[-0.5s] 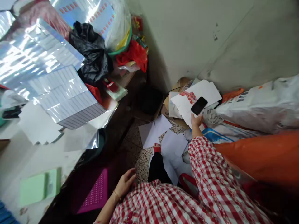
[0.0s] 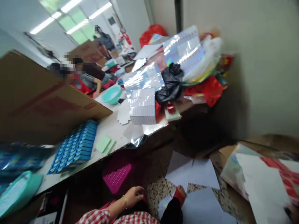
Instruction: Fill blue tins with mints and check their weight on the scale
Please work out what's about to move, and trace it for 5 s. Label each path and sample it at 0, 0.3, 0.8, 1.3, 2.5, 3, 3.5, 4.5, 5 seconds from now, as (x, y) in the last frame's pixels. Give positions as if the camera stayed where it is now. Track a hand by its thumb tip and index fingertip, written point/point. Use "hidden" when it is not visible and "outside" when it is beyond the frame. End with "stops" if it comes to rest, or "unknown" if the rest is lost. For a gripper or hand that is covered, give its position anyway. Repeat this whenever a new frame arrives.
black smartphone: outside outside outside outside outside outside (7, 206) outside outside
left hand: (145, 197)/(146, 193) (148, 194)/(151, 186) (63, 190)/(85, 173) (3, 199)/(33, 185) outside/(44, 176) (11, 191)/(56, 172) (49, 175)/(88, 168) (161, 194)/(160, 187) (144, 206)/(147, 197)

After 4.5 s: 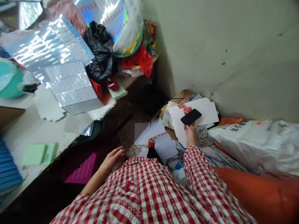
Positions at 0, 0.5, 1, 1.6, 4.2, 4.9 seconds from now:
black smartphone: (191, 117) (170, 130) hidden hidden hidden hidden
pale green digital scale: (40, 154) (40, 154) (40, 154) (40, 154) outside outside
left hand: (124, 151)/(123, 148) (112, 164)/(113, 158) outside outside outside outside

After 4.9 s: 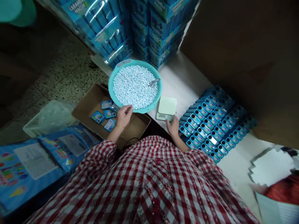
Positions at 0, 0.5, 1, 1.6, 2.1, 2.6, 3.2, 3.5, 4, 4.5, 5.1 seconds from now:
blue mint tin: hidden hidden hidden hidden (179, 129) (176, 133) (168, 107) stops
handful of white mints: hidden hidden hidden hidden (124, 94) (133, 112) (144, 128) (141, 128) (150, 130) (151, 130) (137, 103)
left hand: (133, 109)/(133, 106) (134, 110)/(133, 106) (134, 105)/(134, 101) (141, 103)/(141, 100) (121, 87)/(124, 89) (130, 104)/(134, 107) (142, 120)/(144, 122) (138, 121)/(140, 123) (149, 124)/(152, 124) (151, 125)/(153, 124) (135, 97)/(136, 95)
right hand: (167, 119)/(174, 113) (168, 124)/(167, 116) (167, 124)/(166, 117) (167, 139)/(164, 135) (181, 135)/(181, 131) (179, 136)/(177, 134) (170, 109)/(168, 108) (172, 110)/(171, 105) (199, 124)/(196, 121) (187, 121)/(185, 116) (176, 108)/(174, 104)

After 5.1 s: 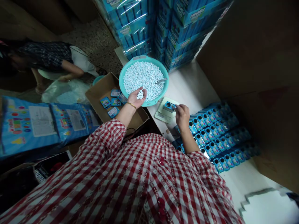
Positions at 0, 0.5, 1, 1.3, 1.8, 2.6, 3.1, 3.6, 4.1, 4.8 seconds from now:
blue mint tin: (170, 107) (168, 107) (170, 106) (170, 106) (168, 106) (169, 105) (169, 105) (170, 106) (189, 89) (200, 82)
handful of white mints: (140, 95) (142, 103) (139, 92) (136, 95) (137, 94) (162, 108) (164, 111) (153, 108) (144, 106) (147, 110)
left hand: (140, 89)/(141, 87) (143, 96)/(144, 94) (138, 85)/(141, 84) (134, 88)/(137, 88) (138, 88)/(141, 87) (171, 101)/(171, 104) (171, 104)/(171, 106) (158, 100)/(159, 104) (149, 100)/(149, 103) (153, 105)/(153, 107)
right hand: (175, 110)/(174, 105) (172, 105)/(168, 104) (184, 110)/(184, 107) (170, 108)/(177, 102) (165, 105)/(173, 100) (167, 105)/(167, 106) (167, 109)/(167, 109) (171, 106)/(173, 102) (191, 90)/(188, 91) (192, 113)/(191, 111)

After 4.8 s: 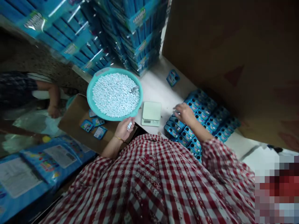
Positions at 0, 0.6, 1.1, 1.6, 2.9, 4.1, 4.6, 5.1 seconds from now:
blue mint tin: (173, 78) (173, 78) (173, 78) (173, 78) (173, 78) (173, 84) (174, 88) (174, 88)
blue mint tin: (176, 115) (154, 119) (154, 114) (154, 114) (151, 113) (155, 114) stops
handful of white mints: (129, 126) (132, 134) (130, 133) (140, 140) hidden hidden hidden hidden
left hand: (133, 119)/(134, 120) (135, 126)/(137, 127) (130, 127)/(133, 127) (143, 134)/(145, 133) (121, 111)/(123, 110) (126, 121)/(127, 120) (128, 125)/(129, 124) (126, 124)/(131, 123)
right hand: (174, 112)/(172, 110) (160, 124)/(157, 123) (161, 122)/(159, 119) (146, 138)/(141, 135) (153, 113)/(153, 113) (175, 84)/(178, 83) (168, 107)/(169, 99) (158, 117)/(160, 111)

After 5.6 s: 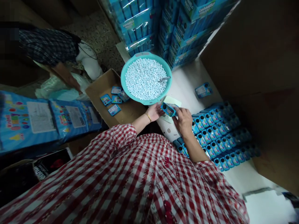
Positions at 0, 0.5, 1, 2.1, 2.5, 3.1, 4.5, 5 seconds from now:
blue mint tin: (168, 110) (172, 112) (173, 113) (171, 111) (175, 107) (173, 106) (197, 93) (199, 93)
few white mints: hidden (164, 110) (164, 111) (164, 110) (152, 114) (146, 116) (143, 117) (151, 118)
left hand: (158, 102)/(163, 104) (163, 104)/(168, 104) (163, 105)/(169, 106) (163, 105)/(168, 104) (152, 108)/(156, 107) (147, 114)/(151, 110) (144, 116)/(146, 110) (152, 118)/(154, 114)
right hand: (174, 115)/(174, 107) (177, 118)/(175, 110) (177, 119)/(174, 112) (175, 116)/(177, 110) (173, 109)/(178, 105) (198, 115)/(203, 110) (201, 97)/(199, 93) (184, 130)/(184, 130)

